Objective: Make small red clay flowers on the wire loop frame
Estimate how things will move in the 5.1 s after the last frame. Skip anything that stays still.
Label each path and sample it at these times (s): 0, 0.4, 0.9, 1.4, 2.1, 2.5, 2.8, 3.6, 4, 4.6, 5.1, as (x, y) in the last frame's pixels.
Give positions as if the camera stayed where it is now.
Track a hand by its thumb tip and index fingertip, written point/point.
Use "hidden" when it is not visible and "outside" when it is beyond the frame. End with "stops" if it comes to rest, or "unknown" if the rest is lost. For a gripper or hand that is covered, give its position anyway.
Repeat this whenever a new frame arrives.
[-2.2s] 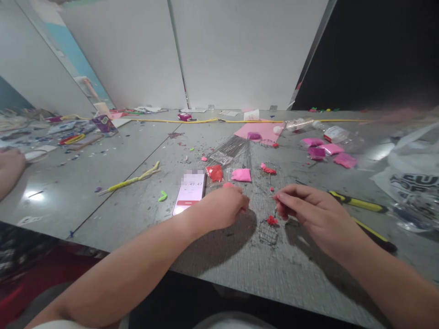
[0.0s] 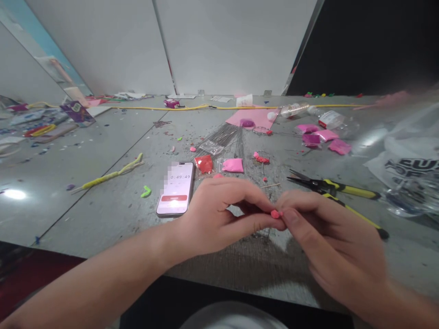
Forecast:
small red clay petal piece: (276, 215) (275, 217) (277, 220) (283, 226) (244, 206) (232, 199) (232, 199) (232, 199) (232, 199) (232, 199) (240, 190)
left hand: (286, 236)/(278, 220) (288, 232)/(272, 222) (284, 232)/(280, 221) (285, 234)/(289, 227) (227, 197)/(229, 202) (224, 188)/(232, 191) (234, 191)/(234, 197) (263, 197)/(256, 203) (253, 192)/(249, 197) (228, 184)/(235, 190) (232, 197)/(234, 200)
right hand: (283, 209)/(281, 227) (278, 211)/(275, 230) (278, 213)/(279, 229) (281, 222)/(294, 244) (279, 189)/(285, 206) (277, 186)/(284, 204) (274, 184)/(282, 203) (264, 199)/(260, 200) (275, 188)/(273, 195) (272, 178)/(271, 176) (270, 177)/(269, 182)

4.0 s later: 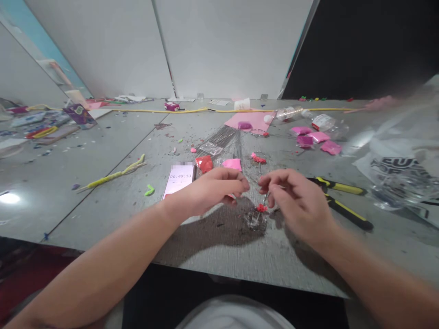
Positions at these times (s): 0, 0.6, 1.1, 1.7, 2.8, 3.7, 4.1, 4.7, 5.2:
small red clay petal piece: (231, 196) (231, 196) (239, 187) (253, 168) (271, 191) (260, 185) (267, 191) (263, 190) (237, 198)
left hand: (251, 187)/(247, 192) (228, 183)/(234, 188) (232, 195)/(233, 197) (254, 172)/(253, 173) (269, 197)/(275, 196) (263, 186)/(259, 188) (271, 195)/(266, 196) (271, 196)/(261, 196) (232, 196)/(237, 202)
right hand: (270, 184)/(269, 190) (267, 174)/(266, 174) (265, 174)/(265, 179) (276, 191)/(280, 189) (273, 197)/(270, 194) (277, 186)/(279, 183) (271, 196)/(271, 197) (278, 197)/(286, 204) (268, 186)/(267, 188)

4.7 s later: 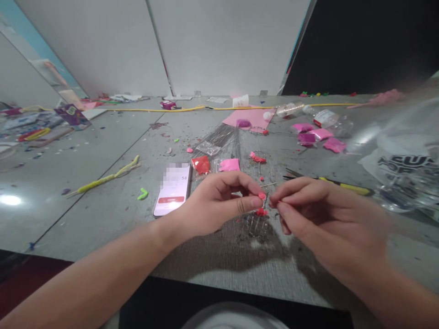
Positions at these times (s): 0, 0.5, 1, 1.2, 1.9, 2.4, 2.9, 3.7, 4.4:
small red clay petal piece: (262, 196) (236, 202) hidden hidden hidden (234, 202) (243, 205) (279, 218) (281, 224)
left hand: (270, 203)/(259, 202) (230, 199)/(236, 205) (258, 206)/(255, 212) (258, 206)/(254, 213) (263, 213)/(255, 216) (228, 204)/(236, 200) (233, 198)/(236, 200) (282, 221)/(282, 217) (283, 230)/(297, 223)
right hand: (279, 204)/(288, 213) (268, 190)/(266, 193) (261, 206)/(246, 206) (264, 210)/(246, 208) (260, 212)/(262, 205) (269, 202)/(273, 206) (274, 191)/(277, 205) (278, 211)/(275, 219) (278, 222)/(278, 220)

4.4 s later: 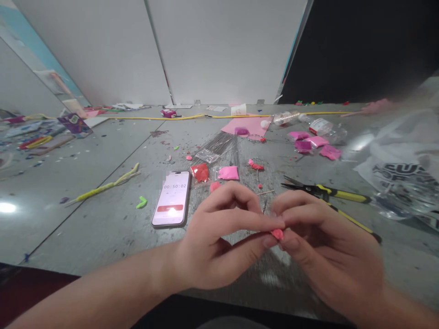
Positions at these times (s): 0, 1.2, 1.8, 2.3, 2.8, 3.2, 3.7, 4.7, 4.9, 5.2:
small red clay petal piece: (277, 235) (253, 195) (254, 201) (251, 194) hidden hidden hidden (227, 172) (232, 171) (245, 184)
left hand: (278, 241)/(292, 234) (253, 198)/(254, 196) (258, 205)/(260, 203) (255, 199)/(254, 199) (231, 174)/(230, 182) (229, 168)/(226, 178) (213, 156)/(214, 165) (226, 164)/(227, 171) (233, 167)/(234, 175) (250, 186)/(249, 193)
right hand: (274, 232)/(274, 231) (269, 196)/(265, 198) (262, 208)/(255, 202) (267, 203)/(263, 191) (251, 193)/(250, 196) (225, 197)/(222, 187) (225, 187)/(223, 188) (239, 172)/(244, 176) (245, 169)/(242, 172) (254, 187)/(253, 185)

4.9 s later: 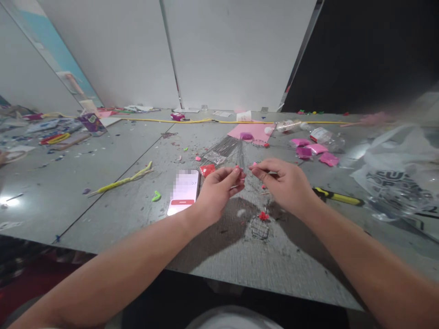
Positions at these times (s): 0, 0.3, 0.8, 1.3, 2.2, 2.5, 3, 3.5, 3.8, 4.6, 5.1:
wire loop frame with red clay flowers: (261, 225) (261, 225) (261, 225) (253, 216) (260, 222) (256, 204) (253, 188) (253, 193) (255, 192) (254, 194) (256, 201)
small red clay petal piece: (241, 170) (252, 182) (254, 195) (251, 199) (246, 206) hidden hidden hidden hidden hidden hidden
left hand: (242, 167)/(242, 174) (256, 183)/(255, 190) (258, 196)/(257, 204) (252, 190)/(251, 201) (242, 203)/(248, 209) (258, 192)/(258, 206) (259, 190)/(254, 188) (260, 193)/(255, 193) (263, 196)/(258, 193) (264, 198)/(257, 197) (267, 205)/(262, 180)
right hand: (252, 169)/(249, 172) (260, 185)/(258, 183) (269, 221)/(271, 219) (267, 218)/(270, 220) (279, 209)/(276, 216) (280, 192)/(273, 198) (274, 182)/(273, 181) (267, 185)/(273, 182) (264, 188)/(272, 185) (267, 190)/(268, 187) (266, 193)/(267, 190)

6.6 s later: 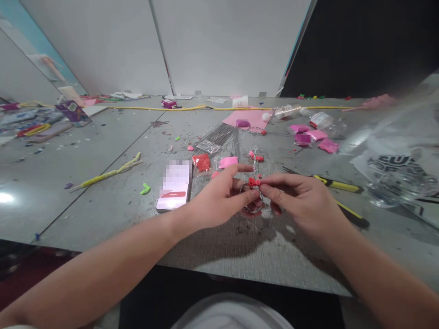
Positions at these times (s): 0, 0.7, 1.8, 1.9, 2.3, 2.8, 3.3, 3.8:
wire loop frame with red clay flowers: (253, 195) (254, 199) (256, 195) (256, 195) (227, 162) (228, 166) (235, 178) (236, 183)
small red clay petal piece: hidden hidden hidden hidden (239, 193) (246, 185) (256, 173) (252, 180)
left hand: (261, 192)/(256, 173) (263, 195)/(258, 186) (263, 197)/(266, 188) (264, 197)/(266, 187) (235, 157)/(234, 153) (235, 162)/(233, 154) (249, 175)/(243, 166) (254, 184)/(246, 175)
right hand: (258, 188)/(255, 187) (262, 191)/(260, 191) (260, 189)/(261, 194) (259, 189)/(262, 192) (244, 192)/(244, 192) (242, 193)/(241, 196) (256, 175)/(248, 171) (257, 181)/(248, 169)

